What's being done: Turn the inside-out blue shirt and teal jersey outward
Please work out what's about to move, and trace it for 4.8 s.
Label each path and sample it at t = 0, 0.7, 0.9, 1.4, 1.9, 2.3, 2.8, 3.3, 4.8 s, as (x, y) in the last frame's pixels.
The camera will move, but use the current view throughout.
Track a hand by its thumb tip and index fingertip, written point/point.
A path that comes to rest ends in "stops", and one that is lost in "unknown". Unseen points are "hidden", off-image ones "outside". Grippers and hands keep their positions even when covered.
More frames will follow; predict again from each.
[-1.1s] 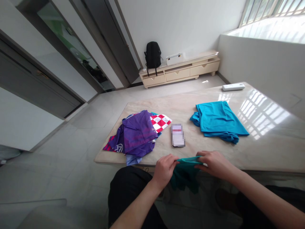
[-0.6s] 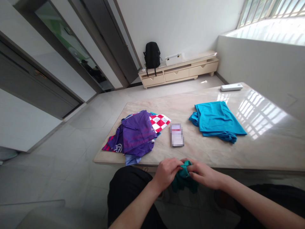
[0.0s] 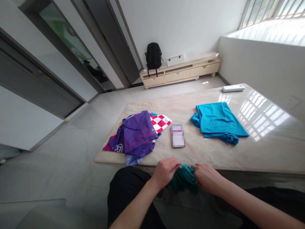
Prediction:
left hand: (181, 166)/(182, 167) (178, 163)/(178, 162) (177, 163)/(178, 163) (183, 168)/(183, 168) (182, 169)/(183, 168) (184, 173)/(186, 173) (181, 169)/(182, 170) (183, 173)/(186, 173) (180, 170)/(179, 170)
right hand: (198, 179)/(196, 180) (200, 171)/(204, 170) (200, 170)/(202, 169) (192, 172)/(185, 173) (184, 174)/(180, 173) (184, 181)/(183, 184) (191, 173)/(192, 175) (197, 179)/(197, 183) (193, 172)/(193, 174)

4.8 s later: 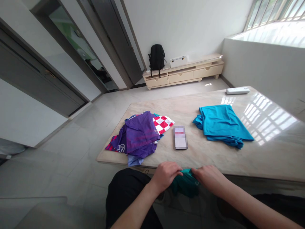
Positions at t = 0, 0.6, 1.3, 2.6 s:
teal jersey: (185, 183) (186, 185) (184, 175) (185, 190)
left hand: (182, 172)/(182, 173) (184, 179)/(187, 180) (174, 162)/(175, 164) (188, 183)/(187, 183)
right hand: (195, 175)/(196, 177) (191, 192)/(190, 188) (199, 170)/(202, 174) (192, 201)/(192, 200)

